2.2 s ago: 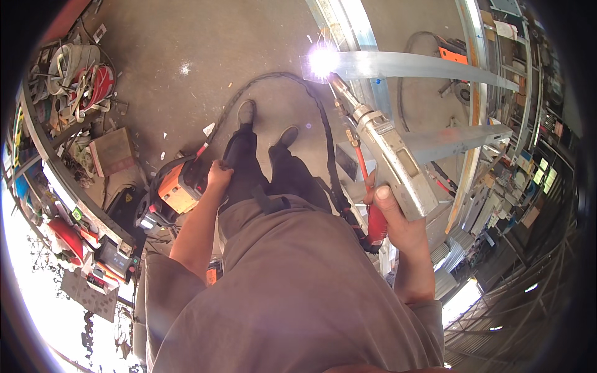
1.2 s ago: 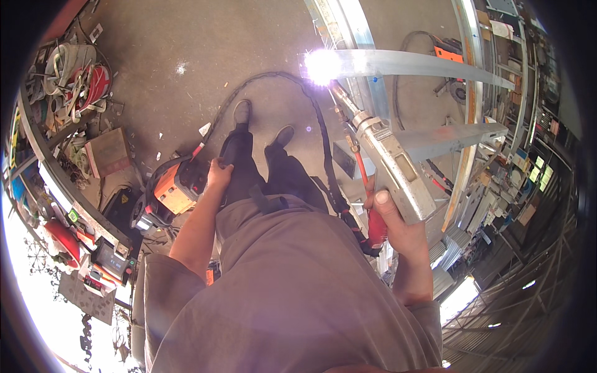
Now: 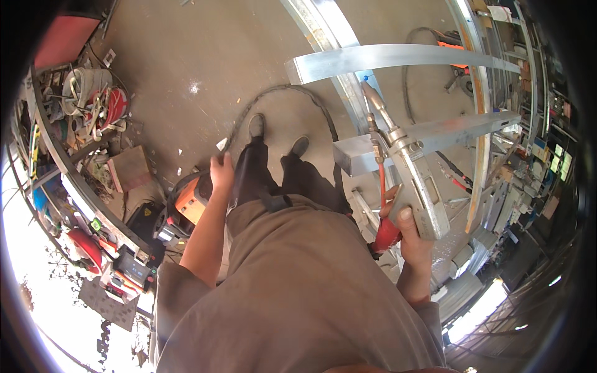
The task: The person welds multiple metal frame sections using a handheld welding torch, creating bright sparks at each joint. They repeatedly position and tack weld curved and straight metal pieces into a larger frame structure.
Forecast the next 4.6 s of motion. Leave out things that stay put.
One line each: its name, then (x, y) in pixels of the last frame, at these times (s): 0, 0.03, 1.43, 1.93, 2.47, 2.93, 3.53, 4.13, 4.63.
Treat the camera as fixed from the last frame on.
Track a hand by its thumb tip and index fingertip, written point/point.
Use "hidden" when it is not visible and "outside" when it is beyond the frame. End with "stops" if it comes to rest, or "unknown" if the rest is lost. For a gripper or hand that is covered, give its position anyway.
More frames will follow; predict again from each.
welding torch with red handle: (412, 177) (415, 178) (446, 208) (445, 203) (370, 124) (348, 100) (345, 100) stops
rectangular steel tube with slots: (415, 54) (415, 54) (444, 61) (426, 59) (406, 59) stops
left hand: (230, 154)/(226, 157) (225, 145)/(223, 149) (342, 66)/(359, 49) (343, 75)/(363, 56) (343, 177)/(342, 159) (345, 168)/(343, 151) (344, 167)/(343, 149) (341, 168)/(342, 151) (341, 169)/(343, 154)
right hand: (397, 211)/(393, 190) (401, 211)/(396, 191) (437, 229)/(429, 216) (435, 229)/(428, 211) (367, 148)/(355, 148) (340, 120)/(335, 119) (338, 119)/(333, 122) (333, 121)/(330, 127) (332, 122)/(329, 126)

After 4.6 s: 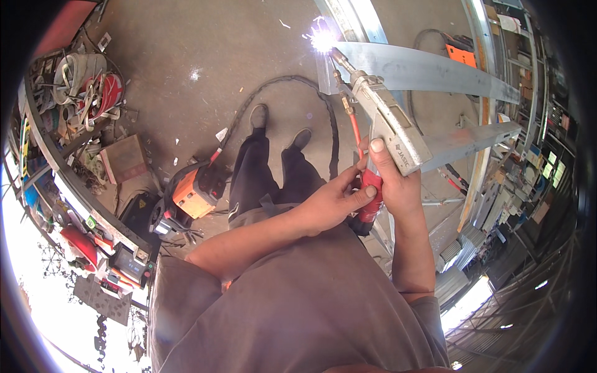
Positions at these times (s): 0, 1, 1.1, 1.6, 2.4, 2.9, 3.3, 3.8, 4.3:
welding torch with red handle: (384, 119) (385, 126) (384, 127) (384, 131) (384, 138) (385, 142) (384, 146) (384, 150) (384, 155)
left hand: (374, 187)/(368, 166) (373, 195)/(369, 175) (372, 195)/(369, 176) (373, 200)/(370, 182) (374, 205)/(370, 188) (373, 208)/(368, 189) (373, 211)/(368, 192) (374, 213)/(369, 196) (374, 218)/(369, 200)
right hand: (374, 143)/(367, 143) (375, 151)/(369, 149) (374, 151)/(369, 150) (375, 155)/(368, 157) (375, 162)/(368, 163) (376, 166)/(370, 167) (376, 170)/(370, 169) (375, 174)/(370, 171) (375, 178)/(370, 177)

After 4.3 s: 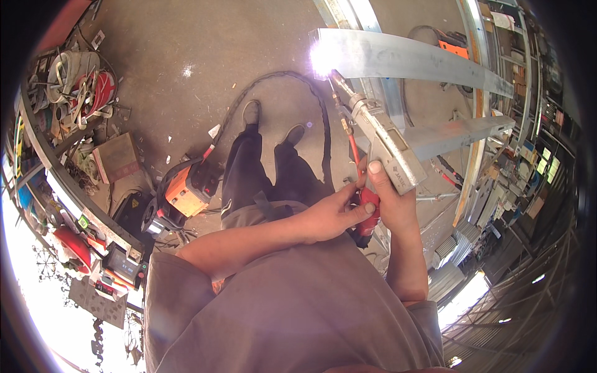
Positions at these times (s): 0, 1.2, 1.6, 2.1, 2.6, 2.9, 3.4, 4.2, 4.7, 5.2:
welding torch with red handle: (382, 140) (381, 150) (382, 153) (402, 173) (442, 216) (436, 224) (443, 209) (427, 153) (407, 120) (407, 121)
rectangular steel tube with slots: (424, 61) (424, 61) (424, 61) (424, 61) (448, 68) (438, 61) (449, 76) (430, 66) stops
left hand: (373, 206)/(367, 189) (373, 214)/(367, 192) (373, 217)/(366, 192) (379, 236)/(378, 208) (381, 55)/(353, 29) (356, 55)/(331, 28) (362, 72)/(355, 44) (400, 199)/(389, 165) (390, 193)/(382, 165) (390, 196)/(382, 166)
right hand: (373, 163)/(367, 163) (373, 173)/(368, 173) (372, 176)/(367, 177) (389, 202)/(385, 187) (429, 235)/(424, 219) (426, 238)/(422, 224) (433, 226)/(427, 210) (419, 180)/(409, 167) (402, 143)/(387, 137) (399, 145)/(387, 144)

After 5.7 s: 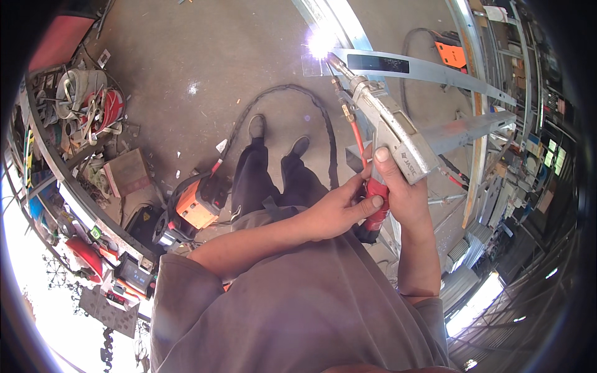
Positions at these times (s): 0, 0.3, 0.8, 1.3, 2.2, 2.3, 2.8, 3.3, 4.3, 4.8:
welding torch with red handle: (390, 126) (390, 126) (392, 129) (392, 134) (391, 142) (392, 143) (391, 148) (396, 161) (434, 192) (394, 181)
left hand: (379, 199)/(376, 171) (379, 199)/(374, 169) (379, 204)/(372, 175) (380, 209)/(374, 179) (379, 216)/(375, 190) (379, 217)/(375, 189) (379, 220)/(375, 197) (384, 232)/(383, 208) (413, 216)/(406, 197) (425, 213)/(417, 194)
right hand: (380, 150)/(373, 147) (379, 150)/(373, 149) (380, 155)/(374, 153) (377, 162)/(373, 151) (376, 171)/(373, 162) (378, 171)/(373, 167) (377, 176)/(373, 173) (386, 196)/(382, 182) (450, 199)/(443, 198) (411, 185)/(407, 186)

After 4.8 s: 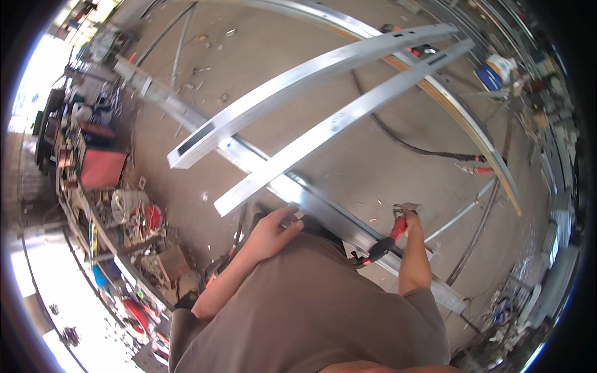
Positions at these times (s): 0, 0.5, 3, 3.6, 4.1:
welding torch with red handle: (404, 213) (387, 213) (379, 214) stops
rectangular steel tube with slots: (317, 71) (317, 71) hidden outside (270, 87)
left hand: (300, 226)/(294, 211) (284, 188)/(266, 160) unknown
right hand: (402, 207)/(400, 210) (385, 217)/(388, 218) unknown

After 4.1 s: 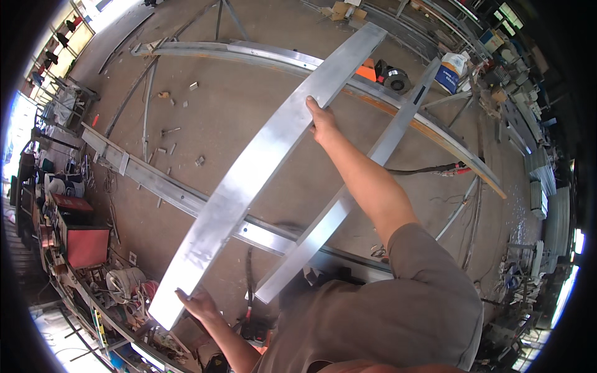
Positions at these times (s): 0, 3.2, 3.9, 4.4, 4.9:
rectangular steel tube with slots: (266, 154) (208, 142) (263, 146) (296, 143) (304, 129)
left hand: (176, 290)/(178, 283) (187, 274)/(190, 258) (198, 311)/(200, 304) (216, 307)/(222, 300) (210, 301)/(203, 300)

